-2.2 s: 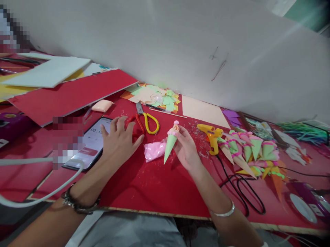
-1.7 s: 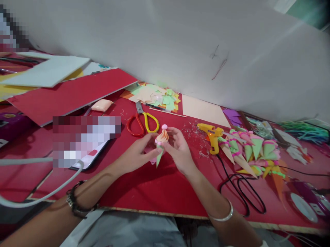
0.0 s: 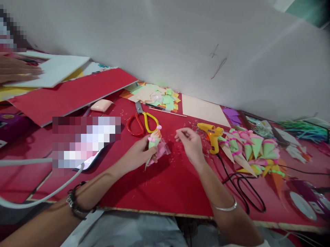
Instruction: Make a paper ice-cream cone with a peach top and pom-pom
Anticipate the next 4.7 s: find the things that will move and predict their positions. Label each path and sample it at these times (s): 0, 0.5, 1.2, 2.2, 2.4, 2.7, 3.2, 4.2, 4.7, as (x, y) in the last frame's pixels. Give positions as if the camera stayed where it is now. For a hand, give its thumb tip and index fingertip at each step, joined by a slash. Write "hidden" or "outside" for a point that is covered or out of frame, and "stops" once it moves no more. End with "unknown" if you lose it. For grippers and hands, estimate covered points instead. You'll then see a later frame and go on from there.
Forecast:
right hand: (177, 134)/(175, 134) (171, 138)/(171, 138) (171, 138)/(168, 135) (170, 138)/(170, 140) (170, 139)/(167, 137) (168, 141)/(169, 139) (171, 139)/(167, 139) (175, 136)/(174, 134) (167, 139)/(165, 134)

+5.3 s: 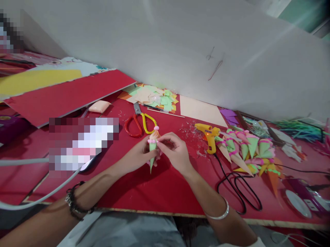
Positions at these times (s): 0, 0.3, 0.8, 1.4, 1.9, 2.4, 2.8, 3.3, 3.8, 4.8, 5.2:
green paper ice-cream cone with peach top: (153, 145) (153, 145) (154, 145) (149, 138) (150, 139) (152, 140) (151, 140) (151, 141) (150, 141) (151, 141) (140, 128)
small plastic bag of pink clay: (157, 156) (157, 157) (157, 158) (156, 150) (156, 149) (159, 148) (159, 148) (159, 148) (158, 147) (158, 147) (153, 150)
left hand: (161, 149)/(161, 143) (161, 151)/(162, 140) (161, 153)/(162, 137) (157, 144)/(154, 144) (157, 144)/(155, 144) (159, 145)/(159, 142) (158, 145)/(159, 142) (158, 146)/(157, 144) (157, 146)/(157, 148) (156, 146)/(157, 148) (142, 136)/(139, 123)
right hand: (160, 143)/(158, 141) (159, 142)/(161, 140) (159, 144)/(164, 140) (163, 146)/(162, 142) (162, 146)/(160, 143) (175, 134)/(174, 136) (171, 135)/(169, 133) (166, 140)/(166, 141) (166, 141)/(165, 136) (170, 136)/(168, 137) (169, 138)/(170, 138)

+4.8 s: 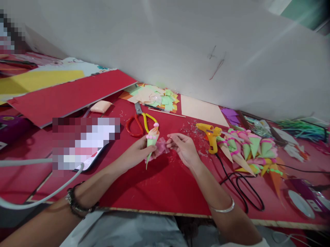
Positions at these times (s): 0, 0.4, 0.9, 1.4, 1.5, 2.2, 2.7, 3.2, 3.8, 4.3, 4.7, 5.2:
green paper ice-cream cone with peach top: (152, 141) (141, 128) (137, 124) (148, 137) (149, 139) (154, 144) (155, 144) (157, 147) (158, 147) (158, 147) (158, 146) (152, 139)
small plastic bag of pink clay: (160, 147) (155, 150) (155, 150) (155, 150) (157, 150) (161, 147) (161, 147) (163, 149) (152, 144) (152, 144) (164, 150) (160, 147)
left hand: (158, 146)/(158, 148) (144, 135)/(140, 123) (141, 132)/(136, 118) (153, 137)/(154, 152) (154, 138)/(155, 152) (156, 141)/(159, 151) (161, 143)/(161, 151) (162, 147)/(163, 150) (163, 149)/(163, 153) (163, 151)/(164, 149) (163, 150)/(165, 150) (158, 140)/(159, 139)
right hand: (172, 136)/(169, 136) (170, 138)/(171, 138) (169, 138)/(167, 136) (169, 138)/(167, 139) (169, 138)/(168, 139) (171, 137)/(168, 135) (171, 136)/(171, 134) (166, 141)/(163, 139) (164, 142)/(161, 140) (162, 144)/(163, 141) (169, 139)/(169, 137) (168, 147)/(166, 141)

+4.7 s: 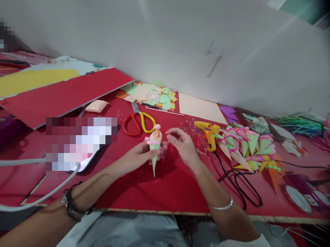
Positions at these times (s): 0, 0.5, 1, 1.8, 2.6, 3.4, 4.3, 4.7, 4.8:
green paper ice-cream cone with peach top: (155, 145) (149, 139) (149, 138) (152, 143) (153, 143) (153, 143) (150, 140) (155, 146) (156, 147)
small plastic bag of pink clay: (161, 149) (158, 146) (157, 142) (159, 144) (159, 145) (159, 145) (159, 144) (146, 142) (145, 142)
left hand: (161, 149)/(162, 149) (155, 139)/(157, 138) (155, 140)/(159, 138) (159, 145)/(159, 149) (161, 145)/(161, 148) (160, 145)/(159, 148) (159, 146)/(157, 137) (161, 152)/(162, 143) (161, 152)/(163, 143)
right hand: (167, 138)/(166, 136) (166, 146)/(164, 140) (163, 144)/(160, 139) (162, 142)/(161, 144) (169, 135)/(170, 134) (171, 133)/(169, 131) (167, 136)/(166, 134) (166, 137)/(165, 135) (166, 137)/(163, 134)

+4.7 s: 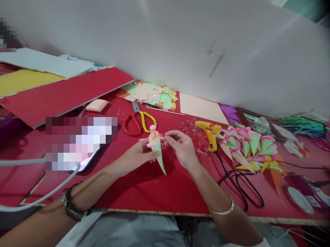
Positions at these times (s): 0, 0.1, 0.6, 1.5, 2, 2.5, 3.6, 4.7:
green paper ice-cream cone with peach top: (156, 145) (157, 147) (158, 149) (150, 142) (148, 142) (149, 144) (150, 145) (132, 130)
small plastic bag of pink clay: (147, 141) (146, 141) (145, 141) (158, 142) (158, 143) (158, 144) (159, 145) (152, 147)
left hand: (161, 152)/(163, 143) (162, 152)/(163, 143) (163, 153)/(163, 145) (156, 142)/(155, 131) (155, 141)/(154, 136) (157, 143)/(156, 138) (157, 145)/(157, 138) (138, 132)/(133, 123)
right hand: (167, 137)/(166, 135) (167, 137)/(164, 134) (159, 144)/(155, 141) (170, 136)/(168, 134) (163, 143)/(160, 140) (167, 138)/(166, 138) (169, 135)/(167, 133) (168, 137)/(166, 137)

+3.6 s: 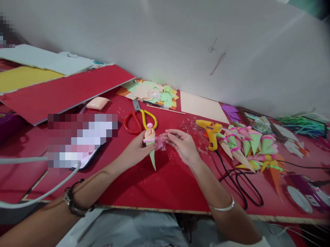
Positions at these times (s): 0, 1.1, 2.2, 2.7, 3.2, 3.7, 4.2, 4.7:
green paper ice-cream cone with peach top: (151, 143) (132, 128) (155, 147) (155, 147) (155, 150) (145, 137) stops
small plastic bag of pink clay: (159, 143) (153, 145) hidden hidden hidden (156, 144) (156, 140) (155, 139)
left hand: (158, 143)/(157, 136) (138, 130)/(133, 121) (161, 148)/(162, 134) (162, 147)/(162, 133) (162, 151)/(164, 134) (152, 136)/(152, 131) (151, 136)/(149, 133) (152, 137)/(153, 134)
right hand: (169, 134)/(167, 131) (168, 135)/(166, 135) (160, 141)/(158, 139) (159, 143)/(156, 141) (158, 144)/(160, 142) (167, 142)/(167, 140) (165, 142)/(161, 138) (163, 141)/(159, 137)

